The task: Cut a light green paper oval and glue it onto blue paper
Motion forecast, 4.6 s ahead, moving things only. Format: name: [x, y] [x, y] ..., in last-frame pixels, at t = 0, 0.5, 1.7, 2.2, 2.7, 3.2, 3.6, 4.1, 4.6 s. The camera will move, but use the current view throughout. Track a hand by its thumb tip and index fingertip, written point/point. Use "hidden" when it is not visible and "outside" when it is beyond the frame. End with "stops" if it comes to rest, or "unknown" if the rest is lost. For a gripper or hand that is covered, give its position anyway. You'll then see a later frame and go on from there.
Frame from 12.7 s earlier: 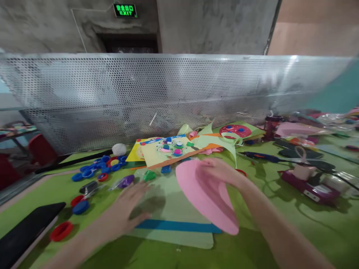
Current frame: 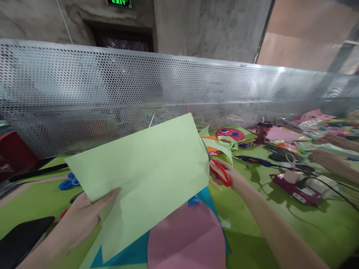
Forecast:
light green paper sheet: [143, 179] [143, 182] [144, 186] [144, 186] [145, 189] [144, 187] [144, 187] [143, 185] [145, 184]

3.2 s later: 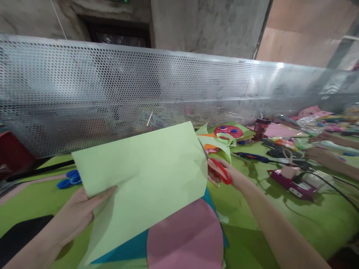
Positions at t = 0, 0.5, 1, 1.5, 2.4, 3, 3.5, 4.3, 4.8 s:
light green paper sheet: [142, 185] [142, 184] [142, 182] [144, 182] [143, 184] [144, 186] [145, 189] [144, 191] [145, 194]
left hand: [114, 187]/[114, 173] [114, 185]/[114, 173] [112, 185]/[112, 173] [116, 187]/[116, 175] [115, 186]/[116, 174] [116, 187]/[117, 175] [117, 186]/[117, 179] [114, 188]/[116, 178] [114, 191]/[116, 183]

